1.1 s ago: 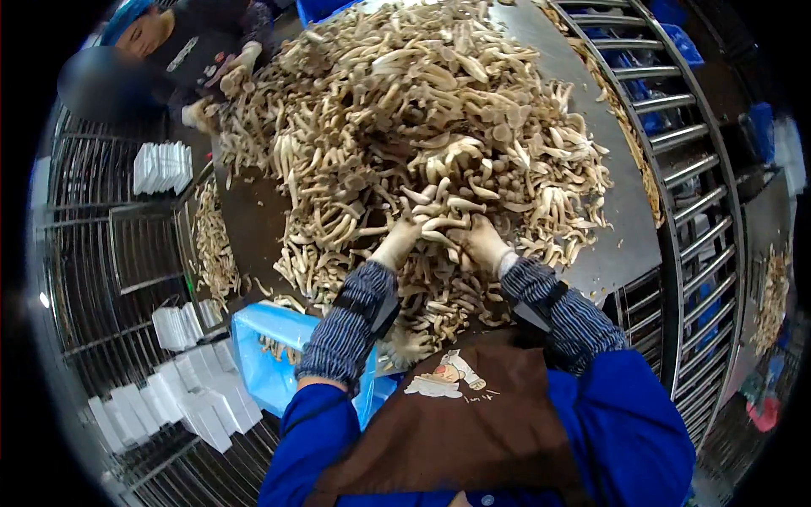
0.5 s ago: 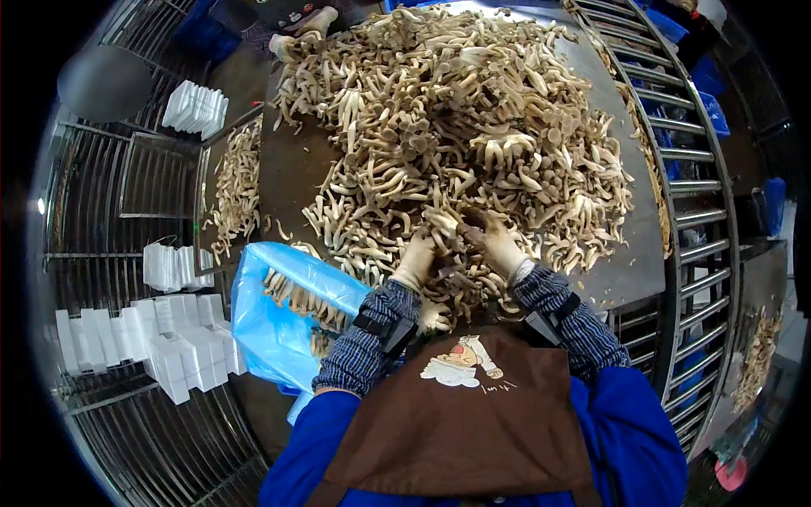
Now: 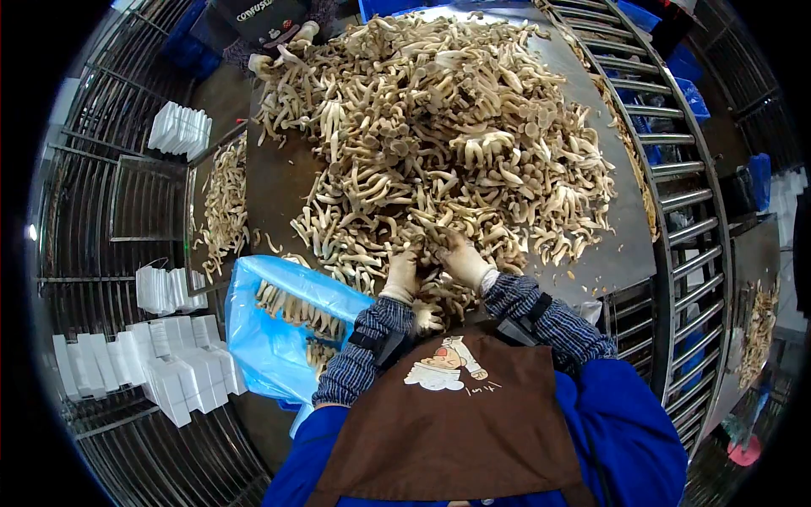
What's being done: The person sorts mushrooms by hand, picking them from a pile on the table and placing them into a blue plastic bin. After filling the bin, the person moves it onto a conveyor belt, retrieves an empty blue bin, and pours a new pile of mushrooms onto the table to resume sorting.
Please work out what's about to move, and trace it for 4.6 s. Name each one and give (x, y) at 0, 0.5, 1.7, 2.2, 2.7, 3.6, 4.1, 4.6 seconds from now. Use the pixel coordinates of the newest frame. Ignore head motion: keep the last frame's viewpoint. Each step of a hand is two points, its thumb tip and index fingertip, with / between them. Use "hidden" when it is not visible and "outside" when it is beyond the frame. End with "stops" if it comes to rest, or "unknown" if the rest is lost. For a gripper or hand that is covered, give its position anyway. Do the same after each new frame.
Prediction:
small mushroom piece: hidden hidden hidden hidden (385, 346) (384, 394) hidden hidden
left hand: (422, 242)/(427, 236) (412, 243)/(411, 234) (404, 295)/(402, 295) (382, 390)/(379, 387) (395, 351)/(390, 343) (385, 390)/(387, 391) (390, 385)/(384, 373) (438, 230)/(429, 216)
right hand: (440, 253)/(442, 228) (452, 237)/(447, 223) (472, 224)/(476, 201) (499, 222)/(483, 207) (487, 222)/(481, 207) (469, 161)/(438, 146) (476, 137)/(463, 123) (455, 230)/(435, 213)

